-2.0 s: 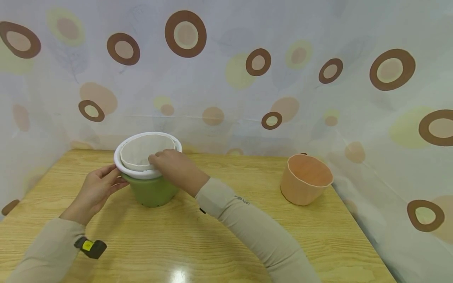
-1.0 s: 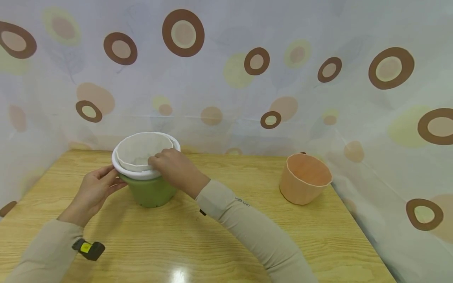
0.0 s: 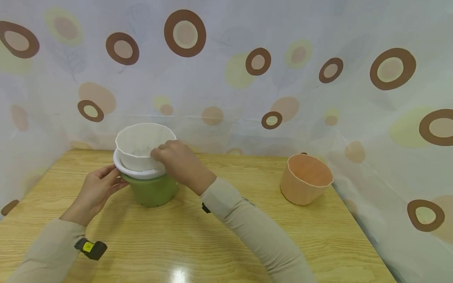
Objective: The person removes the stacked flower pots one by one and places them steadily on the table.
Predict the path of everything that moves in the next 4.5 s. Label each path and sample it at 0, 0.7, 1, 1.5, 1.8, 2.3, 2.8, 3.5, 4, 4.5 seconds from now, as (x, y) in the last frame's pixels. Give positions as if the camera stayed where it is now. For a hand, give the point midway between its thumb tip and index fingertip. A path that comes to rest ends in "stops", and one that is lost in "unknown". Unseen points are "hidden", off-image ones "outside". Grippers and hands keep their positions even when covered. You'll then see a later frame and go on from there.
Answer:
small cream faceted flower pot: (144, 149) (144, 144) (145, 142) (146, 140) (147, 138) (152, 130) (162, 126) (185, 126) (200, 129) (217, 135)
right hand: (167, 157) (169, 152) (170, 149) (173, 147) (175, 145) (178, 138) (188, 136) (209, 136) (222, 139) (235, 144)

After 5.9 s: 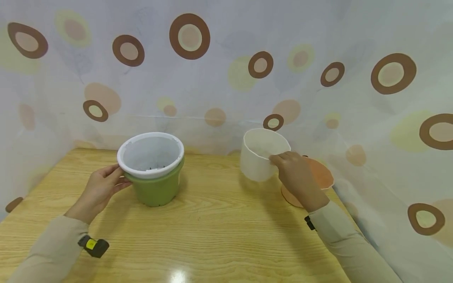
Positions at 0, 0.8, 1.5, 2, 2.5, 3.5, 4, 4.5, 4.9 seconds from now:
small cream faceted flower pot: (263, 155) (266, 168) (265, 174) stops
right hand: (280, 161) (283, 174) (280, 180) (279, 182) (274, 183) (274, 185) (270, 181) (268, 176) (264, 173)

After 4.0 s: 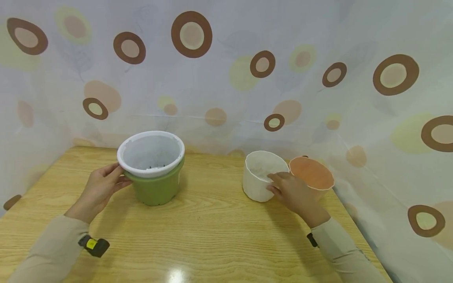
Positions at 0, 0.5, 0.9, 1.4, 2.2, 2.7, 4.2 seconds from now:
right hand: (271, 181) (269, 176) (265, 173) (255, 167) (234, 164) (221, 162) (178, 165)

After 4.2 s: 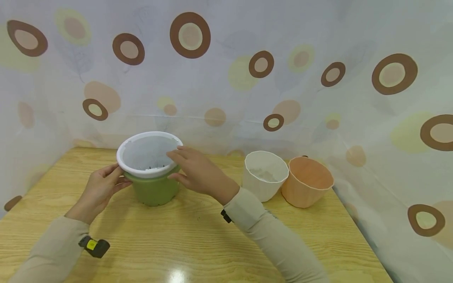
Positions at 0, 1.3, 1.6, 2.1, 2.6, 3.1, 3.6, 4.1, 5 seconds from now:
white round-rimmed flower pot: (151, 158) (151, 158) (151, 158) (151, 158) (151, 158) (151, 158) (151, 157) (149, 154) (148, 148)
right hand: (177, 165) (165, 169) (164, 171) (163, 172) (164, 171) (164, 172) (167, 172) (169, 168) (168, 161)

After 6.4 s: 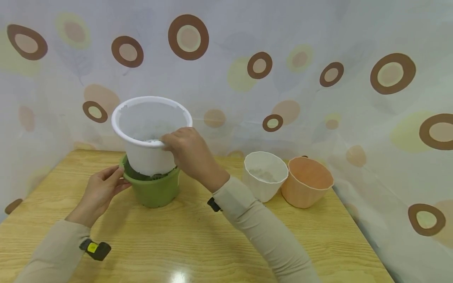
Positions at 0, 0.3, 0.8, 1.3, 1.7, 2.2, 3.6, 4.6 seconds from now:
white round-rimmed flower pot: (151, 137) (153, 134) (163, 131) (185, 128) (202, 133) (212, 137) (213, 164) (212, 169)
right hand: (171, 147) (172, 145) (182, 144) (200, 140) (216, 144) (226, 147) (225, 172) (224, 179)

